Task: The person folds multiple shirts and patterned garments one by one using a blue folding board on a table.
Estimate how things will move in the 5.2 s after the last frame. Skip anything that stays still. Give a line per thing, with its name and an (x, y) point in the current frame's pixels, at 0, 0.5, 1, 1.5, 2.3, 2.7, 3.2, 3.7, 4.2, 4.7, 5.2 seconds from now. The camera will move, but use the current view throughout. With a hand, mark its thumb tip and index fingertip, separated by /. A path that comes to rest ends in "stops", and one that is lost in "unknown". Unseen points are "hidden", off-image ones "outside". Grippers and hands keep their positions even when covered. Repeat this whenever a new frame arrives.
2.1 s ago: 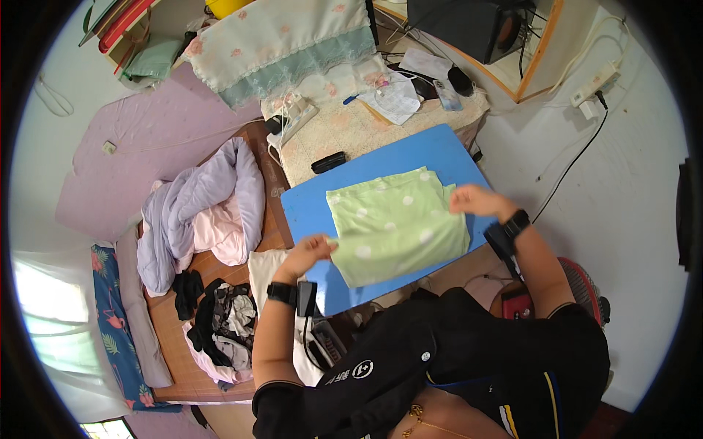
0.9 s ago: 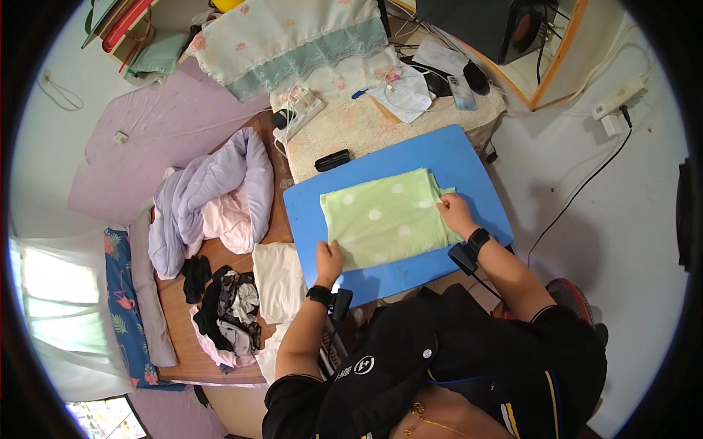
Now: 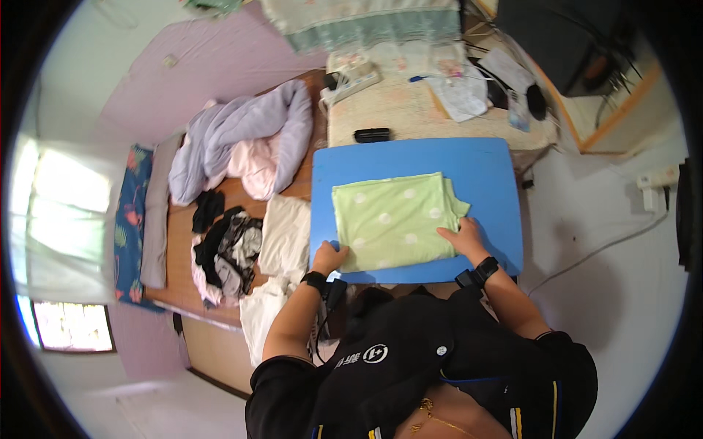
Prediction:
light green polka-dot garment: (395, 222) (392, 218) (271, 227) (281, 238) stops
camouflage shirt: (239, 234) (239, 234) (239, 234) (239, 234) (239, 234) (248, 238) (204, 241) (203, 187) (394, 169) (422, 216) (421, 217)
left hand: (347, 248)/(330, 250) (355, 225)/(351, 229) (260, 259)/(261, 260) (288, 268)/(280, 265) (247, 245)/(239, 244) (258, 243)/(256, 246) (207, 233)/(208, 237) (208, 212)/(201, 206) (328, 207)/(319, 188) (354, 241)/(343, 227) (364, 240)/(365, 223)
right hand: (439, 231)/(458, 223) (432, 220)/(436, 211) (288, 196)/(289, 186) (306, 224)/(304, 211) (273, 227)/(275, 228) (286, 223)/(288, 224) (265, 220)/(266, 221) (219, 184)/(219, 167) (451, 131)/(429, 117) (476, 218)/(474, 224) (436, 242)/(439, 230)

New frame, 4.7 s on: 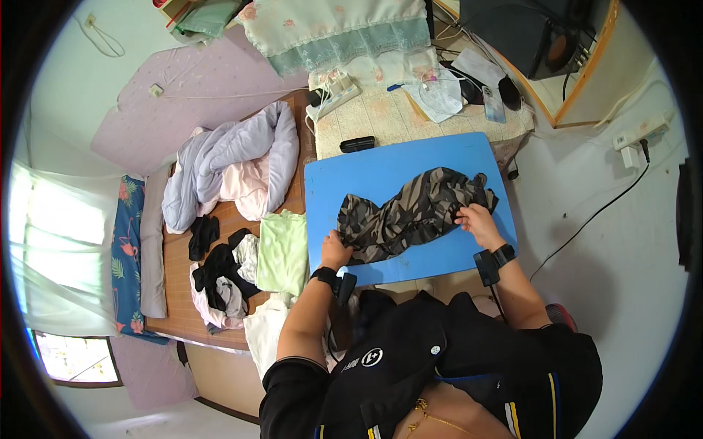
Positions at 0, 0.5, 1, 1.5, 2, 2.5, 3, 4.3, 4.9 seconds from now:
camouflage shirt: (412, 214) (411, 215) (402, 213) (387, 213) (379, 235) (367, 199) (395, 219) (387, 230) (399, 226)
left hand: (350, 248)/(338, 236) (359, 244)/(358, 228) (315, 194)/(314, 195) (310, 196)/(313, 197) (354, 210)/(356, 210) (298, 180)/(297, 175) (318, 220)/(319, 217) (325, 264)/(326, 258) (345, 267)/(343, 259)
right hand: (464, 208)/(463, 214) (429, 236)/(431, 224) (471, 235)/(475, 232) (444, 217)/(446, 220) (370, 216)/(362, 203) (423, 143)/(431, 137) (444, 265)/(443, 249) (463, 204)/(461, 207) (453, 253)/(456, 250)

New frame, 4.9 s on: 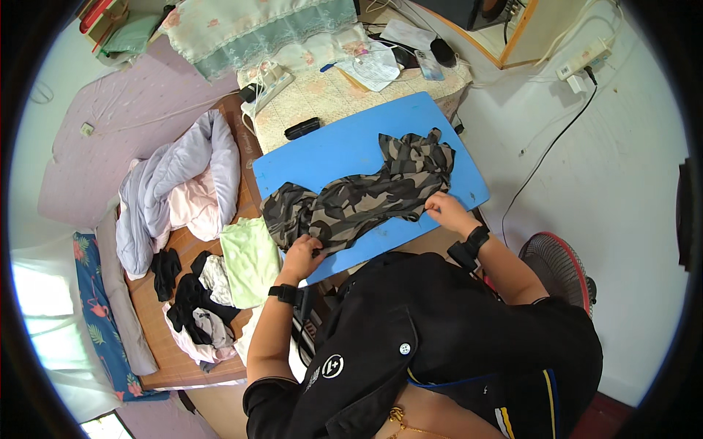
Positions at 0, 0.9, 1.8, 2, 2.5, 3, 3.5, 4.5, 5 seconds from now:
camouflage shirt: (368, 198) (362, 202) (360, 205) (359, 203) (358, 202) (357, 198) (334, 148) (331, 116) (313, 35)
left hand: (323, 255)/(318, 247) (311, 244)/(309, 238) (314, 252)/(312, 252) (307, 247)/(306, 246) (308, 246)/(304, 248) (282, 222)/(282, 217) (182, 166)/(181, 161) (201, 93)/(199, 101) (158, 132)/(156, 119)
right hand: (429, 212)/(430, 208) (423, 188)/(426, 184) (429, 186)/(429, 185) (432, 179)/(432, 182) (430, 182)/(432, 184) (438, 196)/(438, 188) (502, 79)/(493, 61) (421, 14)/(425, 21) (513, 30)/(508, 18)

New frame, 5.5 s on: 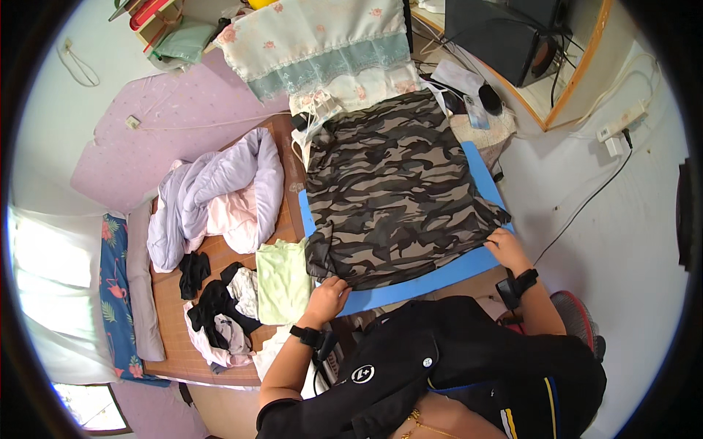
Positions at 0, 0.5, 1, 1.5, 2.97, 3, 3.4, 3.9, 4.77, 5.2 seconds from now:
camouflage shirt: (393, 192) (400, 205) stops
left hand: (349, 290)/(344, 289) (356, 314)/(349, 316) (308, 275)/(314, 278) (293, 276)/(303, 274) (369, 305)/(370, 290) (372, 305)/(374, 289) (376, 318)/(379, 309) (367, 306)/(358, 289) (350, 316)/(351, 298) (346, 311)/(345, 306)
right hand: (487, 244)/(489, 240) (486, 273)/(489, 271) (493, 214)/(498, 226) (529, 218)/(523, 223) (463, 273)/(463, 262) (459, 277)/(458, 266) (467, 293)/(466, 289) (481, 280)/(485, 277) (491, 265)/(489, 268) (499, 264)/(501, 263)

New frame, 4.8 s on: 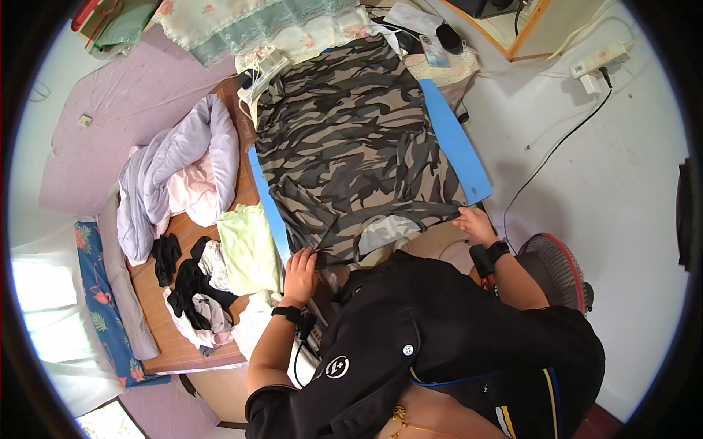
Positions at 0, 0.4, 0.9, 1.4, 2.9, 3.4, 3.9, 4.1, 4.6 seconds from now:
camouflage shirt: (354, 151) (355, 150) (352, 150) (349, 146) (360, 169) (372, 181) (364, 183) (366, 177) (363, 186)
left hand: (318, 275)/(316, 256) (313, 271)/(311, 265) (310, 265)/(310, 256) (314, 254)/(314, 250) (311, 246)/(305, 252) (290, 177)/(283, 174) (257, 170)/(254, 176) (266, 174)/(260, 179) (248, 167)/(244, 175)
right hand: (463, 210)/(462, 213) (472, 209)/(474, 207) (471, 210)/(466, 200) (470, 212)/(468, 207) (448, 183)/(456, 179) (451, 176)/(459, 173) (454, 169)/(459, 171) (446, 129)/(452, 129) (432, 101)/(438, 103)

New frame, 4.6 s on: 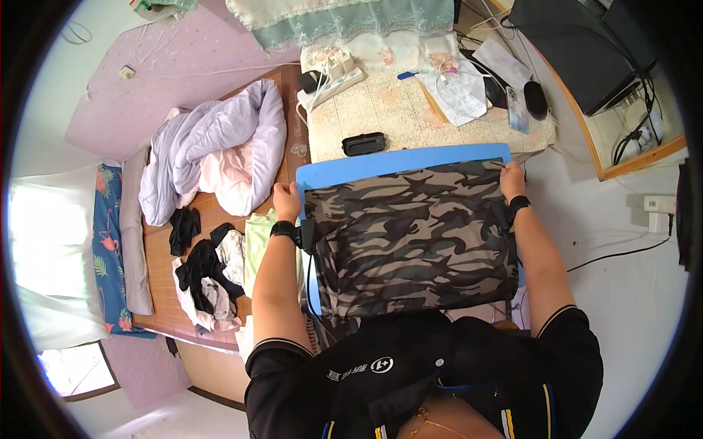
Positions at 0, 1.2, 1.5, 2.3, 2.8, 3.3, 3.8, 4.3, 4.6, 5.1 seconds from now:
camouflage shirt: (409, 239) (415, 238) (414, 242) (411, 240) (414, 240) (415, 246) (418, 249) (388, 251) (370, 264) (376, 252)
left hand: (294, 183)/(287, 188) (331, 230)/(335, 233) (315, 215)/(323, 214) (329, 288)/(324, 292) (324, 284)/(314, 287) (325, 312)/(321, 318) (308, 304)/(305, 302) (355, 302)/(367, 296) (358, 301)/(364, 308) (347, 283)/(356, 290)
right hand: (502, 166)/(506, 169) (495, 212)/(496, 213) (502, 187)/(498, 176) (499, 258)/(510, 263) (507, 277)/(515, 280) (513, 283)/(513, 285) (524, 271)/(525, 265) (369, 300)/(361, 285) (363, 317)/(355, 298) (430, 281)/(437, 263)

